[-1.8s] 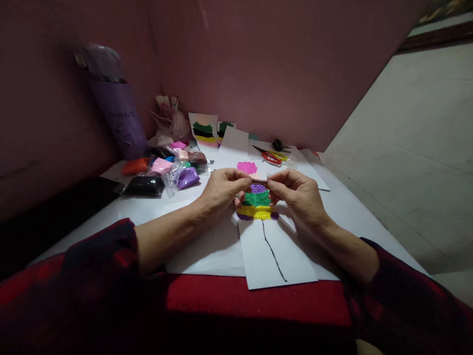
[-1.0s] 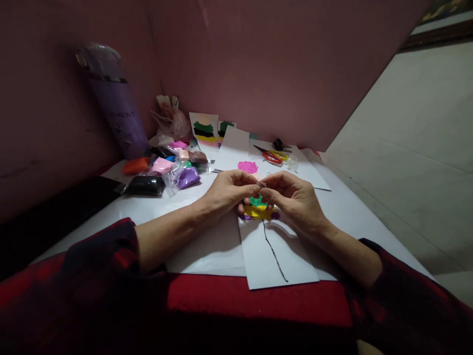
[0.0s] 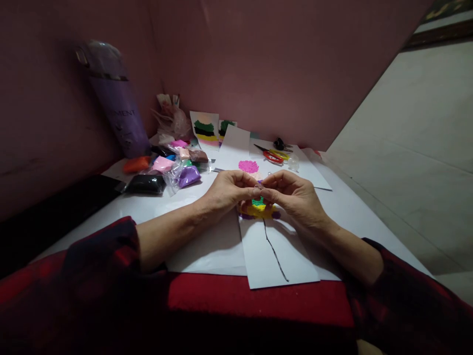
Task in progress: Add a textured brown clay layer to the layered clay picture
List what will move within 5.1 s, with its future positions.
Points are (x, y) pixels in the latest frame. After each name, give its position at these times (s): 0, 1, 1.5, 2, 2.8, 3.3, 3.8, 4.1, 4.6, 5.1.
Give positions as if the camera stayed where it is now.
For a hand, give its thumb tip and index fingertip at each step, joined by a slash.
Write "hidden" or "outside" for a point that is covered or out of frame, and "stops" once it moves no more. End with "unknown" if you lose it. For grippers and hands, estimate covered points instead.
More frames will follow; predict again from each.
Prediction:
left hand: (267, 190)/(259, 189) (262, 185)/(260, 179) (266, 186)/(258, 189) (259, 187)/(254, 186) (263, 185)/(259, 185) (266, 182)/(260, 184) (254, 179)/(253, 179) (270, 188)/(265, 182) (263, 188)/(263, 186) (254, 183)/(253, 182)
right hand: (257, 190)/(264, 187) (265, 181)/(267, 180) (259, 192)/(262, 185) (260, 191)/(265, 188) (259, 193)/(262, 183) (261, 189)/(264, 187) (269, 181)/(273, 181) (263, 184)/(267, 183) (259, 189)/(264, 185) (267, 183)/(273, 184)

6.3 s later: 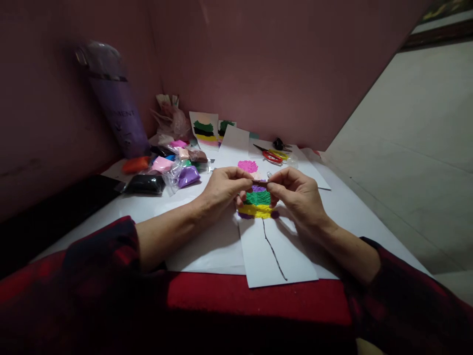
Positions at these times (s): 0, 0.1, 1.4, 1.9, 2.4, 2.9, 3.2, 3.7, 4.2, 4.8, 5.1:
left hand: (254, 184)/(254, 182) (255, 181)/(254, 179) (265, 187)/(261, 181) (266, 180)/(256, 189) (259, 188)/(258, 188) (263, 183)/(260, 183) (266, 188)/(263, 185) (255, 185)/(254, 184) (263, 185)/(261, 183) (257, 187)/(260, 188) (253, 180)/(255, 177)
right hand: (266, 185)/(271, 186) (267, 181)/(272, 182) (261, 186)/(262, 183) (257, 192)/(261, 187) (262, 188)/(266, 186) (261, 184)/(264, 181) (259, 187)/(260, 182) (264, 184)/(268, 184) (261, 185)/(262, 182) (262, 186)/(268, 188) (267, 179)/(270, 181)

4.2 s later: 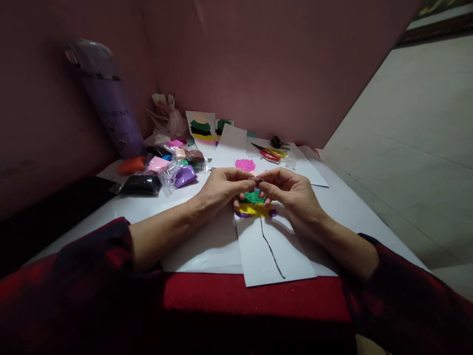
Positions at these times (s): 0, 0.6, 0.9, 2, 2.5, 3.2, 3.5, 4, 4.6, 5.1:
left hand: (259, 183)/(258, 181) (253, 186)/(256, 186) (250, 179)/(251, 175) (256, 182)/(255, 177) (258, 187)/(258, 186) (254, 181)/(254, 184) (248, 172)/(249, 176) (263, 185)/(264, 185) (259, 186)/(255, 186) (251, 175)/(251, 174)
right hand: (257, 183)/(258, 180) (258, 184)/(264, 186) (263, 177)/(266, 179) (260, 179)/(262, 178) (254, 186)/(259, 183) (262, 182)/(267, 184) (267, 175)/(272, 176) (258, 181)/(263, 184) (255, 187)/(260, 184) (263, 177)/(267, 176)

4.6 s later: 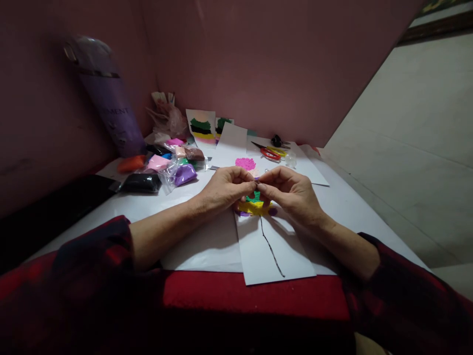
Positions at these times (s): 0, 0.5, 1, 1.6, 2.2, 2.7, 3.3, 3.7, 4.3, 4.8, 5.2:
small piece of brown clay: (256, 184) (256, 175) (256, 183) (258, 185) (257, 183) (257, 179) (257, 183) (258, 184) (255, 176) (260, 186) (256, 184)
left hand: (259, 184)/(255, 185) (251, 174)/(251, 172) (262, 185)/(255, 180) (259, 186)/(257, 187) (259, 186)/(259, 186) (255, 179)/(255, 176) (263, 185)/(258, 183) (264, 189)/(261, 185) (246, 175)/(245, 174) (263, 188)/(262, 185) (258, 185)/(257, 183)
right hand: (256, 186)/(260, 183) (263, 176)/(268, 175) (254, 187)/(259, 180) (257, 184)/(261, 182) (255, 184)/(260, 185) (260, 176)/(264, 176) (256, 185)/(260, 183) (257, 186)/(262, 187) (266, 176)/(270, 178) (255, 183)/(263, 185) (253, 189)/(259, 183)

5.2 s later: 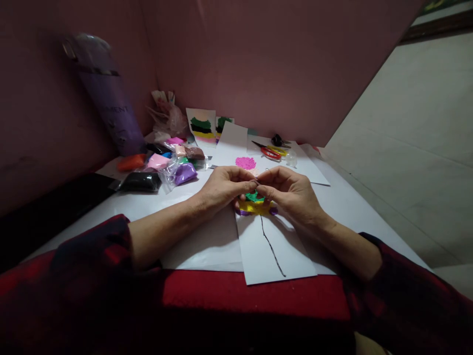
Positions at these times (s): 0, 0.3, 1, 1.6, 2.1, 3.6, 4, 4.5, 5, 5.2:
left hand: (259, 184)/(257, 182) (252, 180)/(252, 181) (260, 185)/(255, 181) (256, 183)/(256, 181) (253, 177)/(253, 172) (259, 184)/(258, 184) (251, 175)/(248, 172) (261, 184)/(253, 177) (261, 183)/(258, 184) (263, 184)/(261, 182)
right hand: (254, 188)/(259, 182) (261, 181)/(267, 181) (253, 188)/(256, 178) (260, 185)/(264, 184) (260, 177)/(263, 177) (256, 187)/(257, 182) (262, 177)/(265, 176) (254, 190)/(258, 179) (255, 184)/(261, 182) (256, 183)/(260, 178)

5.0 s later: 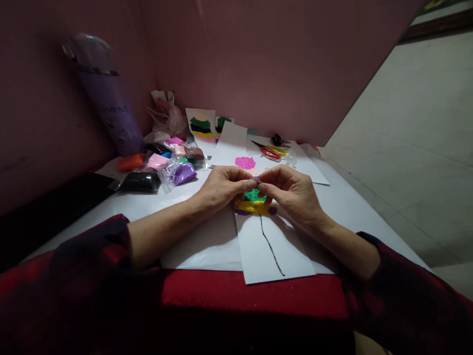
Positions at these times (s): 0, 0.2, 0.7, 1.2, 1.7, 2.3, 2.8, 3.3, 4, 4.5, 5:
left hand: (260, 182)/(257, 184) (262, 184)/(260, 182) (254, 182)/(254, 184) (259, 179)/(258, 175) (258, 179)/(257, 178) (260, 187)/(261, 181) (256, 181)/(257, 181) (258, 177)/(255, 174) (260, 185)/(259, 183) (256, 177)/(254, 175) (260, 190)/(256, 185)
right hand: (255, 183)/(260, 182) (255, 183)/(259, 178) (256, 183)/(259, 182) (259, 178)/(262, 175) (259, 178)/(262, 178) (256, 183)/(259, 180) (257, 181)/(265, 183) (256, 184)/(260, 177) (256, 185)/(261, 180) (264, 176)/(269, 175) (253, 187)/(259, 183)

